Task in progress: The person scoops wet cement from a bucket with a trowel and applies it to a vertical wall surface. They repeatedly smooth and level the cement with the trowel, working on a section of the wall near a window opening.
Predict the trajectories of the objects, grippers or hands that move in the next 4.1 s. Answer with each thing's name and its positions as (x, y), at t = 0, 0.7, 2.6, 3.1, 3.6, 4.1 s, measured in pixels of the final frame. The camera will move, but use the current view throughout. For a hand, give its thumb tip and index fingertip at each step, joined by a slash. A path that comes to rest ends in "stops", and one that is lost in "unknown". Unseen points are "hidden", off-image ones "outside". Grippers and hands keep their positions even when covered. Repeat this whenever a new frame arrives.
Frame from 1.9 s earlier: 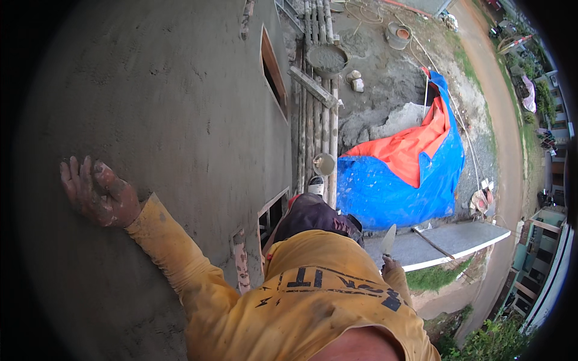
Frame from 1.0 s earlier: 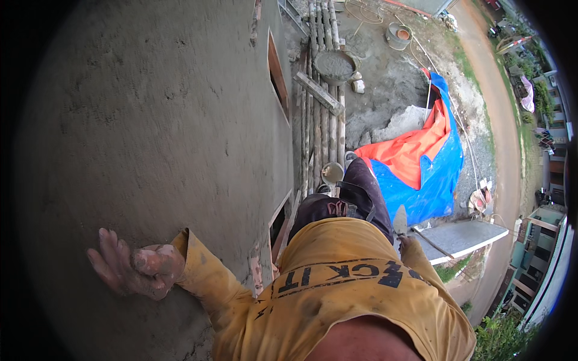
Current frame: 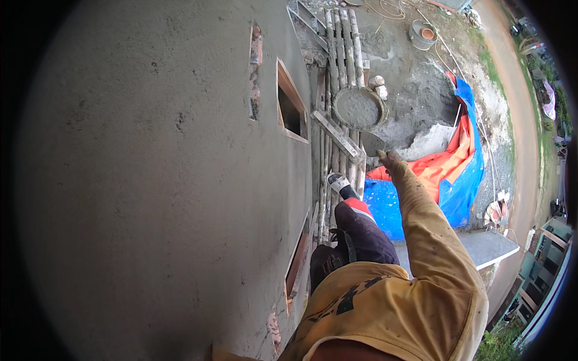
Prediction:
wooden-handled trowel: (375, 147) (370, 128) hidden (315, 225) (303, 286) (321, 318)
round mortar basin: (359, 107) (359, 107) (317, 263) (312, 275) (316, 318) (329, 330)
left hand: (184, 333)/(166, 330) (184, 273)/(167, 267) (171, 360)/outside (308, 273)/(318, 264) (310, 318)/(319, 310) (328, 330)/(333, 324)
right hand: (377, 152)/(382, 162) (386, 123)/(403, 127) (318, 259)/(318, 249) (329, 271)/(321, 264) (288, 310)/(274, 314) (277, 303)/(259, 304)

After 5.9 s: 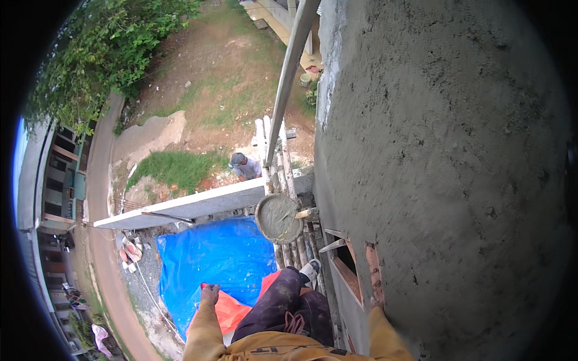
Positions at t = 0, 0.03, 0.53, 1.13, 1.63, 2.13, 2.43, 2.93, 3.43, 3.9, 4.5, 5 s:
long screed bar: (288, 72) (288, 72) (288, 72) (316, 1) (323, 57) (371, 237) (347, 249) (370, 266) (433, 269) (485, 234) (396, 209) (403, 217)
left hand: (218, 283)/(214, 284) (218, 280)/(215, 280) (265, 74)/(253, 68) outside (353, 65)/(314, 42) (372, 260)/(356, 221) (302, 209)/(314, 215) (315, 206)/(350, 198) (451, 290)/(453, 263) (490, 274)/(528, 251) (389, 133)/(361, 126) (391, 176)/(391, 154)
right hand: (373, 294)/(383, 294) (373, 294)/(383, 294) (367, 309)/(371, 302) (408, 315)/(409, 312) (407, 314)/(414, 303) (424, 337)/(442, 327) (411, 355)/(421, 349) unknown

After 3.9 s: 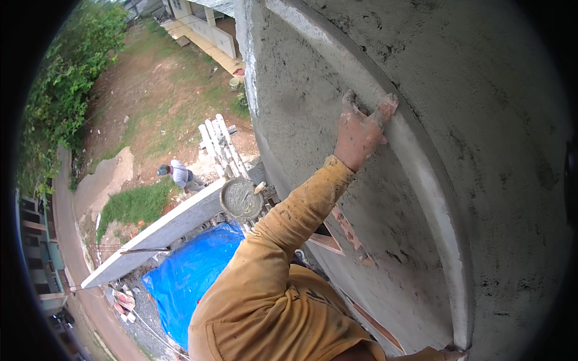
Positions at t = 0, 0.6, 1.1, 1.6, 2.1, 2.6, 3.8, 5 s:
long screed bar: (402, 135) (327, 147) (338, 154) (351, 163) (351, 171) (331, 170) (345, 196) (339, 186)
left hand: (384, 128)/(396, 98) (294, 89)/(279, 94) (310, 120)/(306, 106) (334, 141)/(317, 130) (335, 145)/(313, 136) (302, 124)/(289, 126) (327, 156)/(307, 152) (325, 166)/(304, 158)
right hand: (471, 346)/(468, 348) (453, 319)/(447, 321) (451, 326)/(446, 329) (451, 329)/(446, 332) (450, 331)/(445, 334) (439, 323)/(434, 325) (444, 338)/(438, 340) (432, 329)/(427, 332)

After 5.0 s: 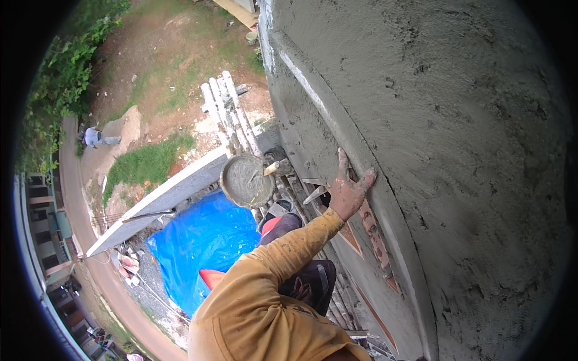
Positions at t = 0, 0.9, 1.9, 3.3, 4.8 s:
long screed bar: (375, 185) (342, 187) (356, 191) (349, 167) (322, 174)
left hand: (368, 169)/(335, 148) (326, 137)/(305, 126) (348, 173)/(324, 153) (339, 169)/(320, 147) (303, 140)/(293, 133)
right hand: (434, 360)/(428, 359) (405, 322)/(401, 319) (408, 336)/(406, 330) (386, 303)/(386, 302) (386, 293)/(388, 294)

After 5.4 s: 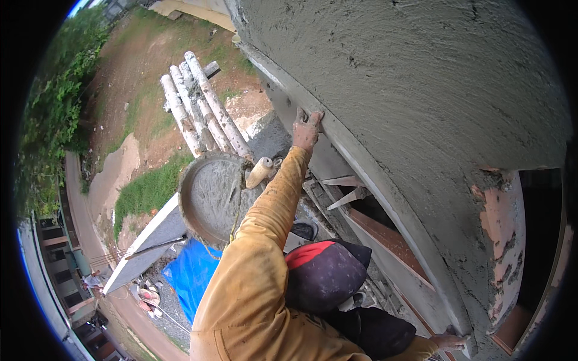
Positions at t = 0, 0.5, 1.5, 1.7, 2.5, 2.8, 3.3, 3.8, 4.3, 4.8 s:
long screed bar: (366, 171) (364, 179) (389, 199) (385, 208) (382, 217) (377, 196) (369, 182) (427, 189) hidden hidden
left hand: (323, 115)/(303, 115) (320, 124)/(300, 120) (340, 145)/(320, 133) (340, 153)/(325, 142) (354, 177)/(336, 171) (347, 144)/(323, 134) (333, 133)/(311, 121) (358, 64)/(316, 58) unknown
right hand: (469, 336)/(466, 336) (469, 333)/(465, 337) (471, 346)/(477, 356) (479, 349)/outside (461, 341)/(457, 347) (454, 335)/(454, 337) (452, 335)/(454, 337) (481, 358)/(481, 356) unknown

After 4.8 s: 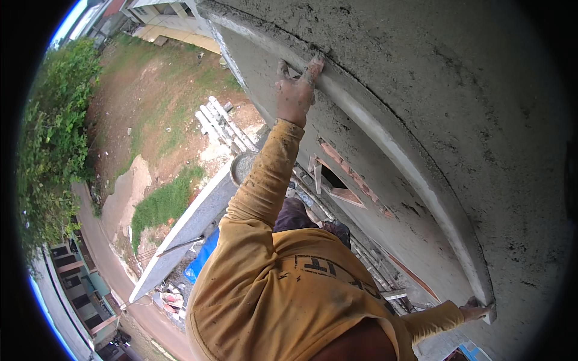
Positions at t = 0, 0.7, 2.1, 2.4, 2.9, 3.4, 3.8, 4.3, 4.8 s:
long screed bar: (393, 137) (348, 158) (132, 90) (103, 54) (146, 5) (180, 53) (212, 63) stops
left hand: (318, 75)/(305, 57) (252, 131)/(262, 134) (128, 42)/(118, 50) (141, 42)/(128, 51) (184, 14)/(170, 14) (184, 22)/(170, 22) (225, 149)/(219, 156) (348, 137)/(319, 103) (422, 147)/(399, 83)

